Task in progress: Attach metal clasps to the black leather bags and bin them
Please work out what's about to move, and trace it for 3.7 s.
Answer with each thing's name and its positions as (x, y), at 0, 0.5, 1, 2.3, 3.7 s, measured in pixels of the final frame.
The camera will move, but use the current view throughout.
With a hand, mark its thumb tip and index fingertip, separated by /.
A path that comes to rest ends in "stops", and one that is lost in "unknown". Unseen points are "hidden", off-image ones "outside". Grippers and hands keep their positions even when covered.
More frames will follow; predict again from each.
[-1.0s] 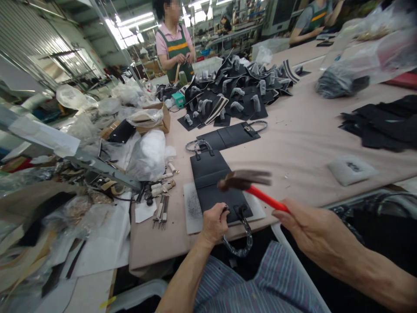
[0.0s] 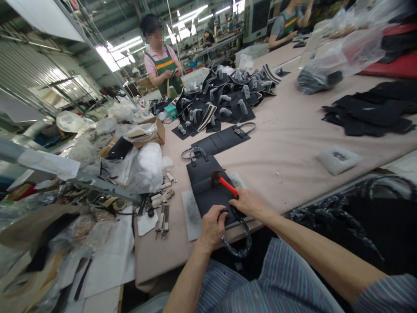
red-handled claw hammer: (227, 186) (231, 186) (253, 177) (267, 190) (267, 190)
black leather bag panel with handles: (208, 187) (208, 187) (208, 187) (212, 191) (205, 201)
thin metal hole punch: (221, 212) (184, 201) (174, 222) stops
left hand: (225, 214)/(228, 211) (188, 199)/(189, 203) (192, 216)/(193, 210) (202, 216)/(203, 218) (204, 238)/(208, 240)
right hand: (233, 200)/(237, 197) (231, 201)/(236, 197) (252, 186)/(255, 192) (246, 207)/(243, 206) (235, 230)/(243, 233)

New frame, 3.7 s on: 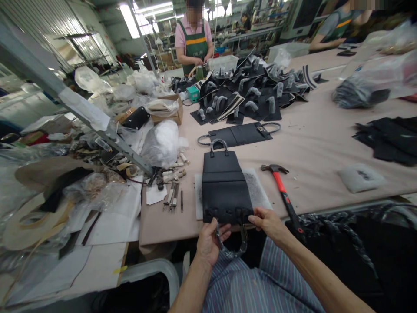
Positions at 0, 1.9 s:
black leather bag panel with handles: (225, 184) (247, 185)
left hand: (216, 217)/(217, 221) (242, 239)/(244, 221)
right hand: (248, 217)/(254, 221) (250, 189)/(239, 191)

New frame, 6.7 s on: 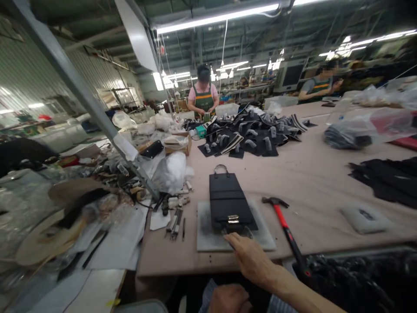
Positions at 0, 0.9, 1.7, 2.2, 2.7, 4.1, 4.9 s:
wide pronged metal punch: (172, 223) (172, 223) (172, 223) (172, 223) (171, 219) (220, 223) (226, 228)
metal clasp: (233, 219) (234, 231) (234, 231) (234, 231) (234, 231) hidden hidden
left hand: (244, 300)/(249, 300) (186, 228)/(185, 229) (189, 223)/(191, 225) (169, 221)/(170, 221) (173, 219)/(173, 221) (241, 219)/(235, 216) (245, 222)/(245, 218)
right hand: (241, 254)/(223, 240) (238, 272)/(227, 256) (234, 270)/(227, 256) (261, 240)/(259, 230) (267, 236)/(268, 232) (258, 238)/(256, 221) (259, 238)/(261, 218)

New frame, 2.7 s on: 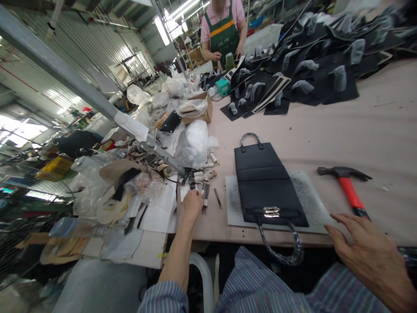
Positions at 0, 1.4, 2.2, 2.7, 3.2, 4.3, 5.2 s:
red-handled claw hammer: (353, 198) (353, 198) (353, 198) (353, 198) (353, 198) (359, 201) (372, 191)
wide pronged metal punch: (199, 191) (253, 197) (261, 201) (261, 204) (262, 204) (270, 206) (282, 204)
left hand: (200, 195)/(200, 196) (285, 201)/(275, 196) (291, 202)/(290, 198) (293, 205)/(295, 203) (297, 208)/(299, 206) (297, 208)/(300, 203) (298, 213)/(305, 205)
right hand: (328, 224)/(329, 217) (309, 221)/(307, 201) (311, 220)/(317, 197) (316, 222)/(316, 200) (327, 226)/(323, 206) (376, 232)/(377, 222) (384, 192)/(383, 202)

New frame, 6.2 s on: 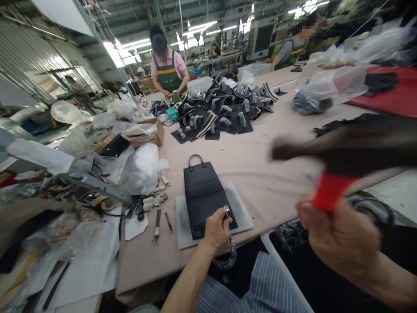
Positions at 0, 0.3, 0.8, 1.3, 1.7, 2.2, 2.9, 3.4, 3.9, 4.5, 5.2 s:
red-handled claw hammer: (329, 196) (266, 201) (232, 198) (232, 198) (232, 197) (232, 197) (232, 198) (231, 198) (231, 199) (231, 200) (210, 224)
wide pronged metal punch: (227, 211) (226, 213) (228, 214) (190, 203) (177, 223) (181, 223) (182, 224) (187, 225) (191, 225) (190, 225) (194, 224)
left hand: (228, 220)/(231, 215) (227, 220)/(230, 215) (230, 219)/(231, 217) (201, 207)/(201, 204) (189, 225)/(188, 222) (191, 224)/(191, 221) (192, 225)/(192, 223) (194, 227)/(195, 224) stops
right hand: (294, 209)/(301, 219) (268, 213)/(277, 221) (231, 213)/(236, 212) (231, 214)/(236, 212) (231, 213)/(237, 212) (231, 213)/(237, 211) (231, 213)/(237, 211) (231, 213)/(237, 211) (231, 213)/(236, 211) (231, 210)/(236, 211) (223, 225)/(232, 230)

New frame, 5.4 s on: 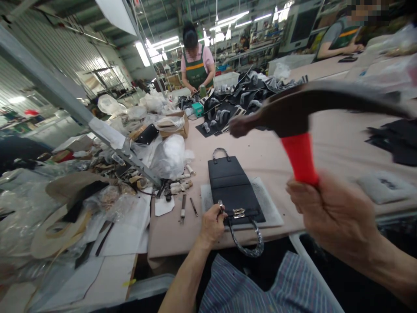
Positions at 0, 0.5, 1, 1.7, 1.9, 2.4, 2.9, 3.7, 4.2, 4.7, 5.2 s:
red-handled claw hammer: (301, 161) (251, 202) (247, 189) (246, 189) (250, 190) (287, 186) (296, 195) stops
wide pronged metal punch: (222, 207) (221, 206) (221, 207) (173, 209) (173, 211) (174, 215) stops
left hand: (223, 215)/(226, 211) (224, 215)/(227, 212) (223, 213)/(226, 209) (184, 209)/(182, 215) (177, 220)/(174, 227) (203, 212)/(205, 211) (228, 217)/(232, 217) (224, 225)/(229, 227) (222, 223)/(232, 223) (187, 207)/(189, 208) (198, 208)/(196, 211)
right hand: (280, 194)/(286, 205) (274, 203)/(280, 213) (250, 201)/(254, 202) (247, 202)/(253, 202) (248, 200)/(253, 204) (288, 194)/(290, 197) (258, 214)/(251, 214) (256, 219)/(254, 220) (261, 220)/(259, 224) (262, 224)/(247, 208) (263, 218)/(249, 204)

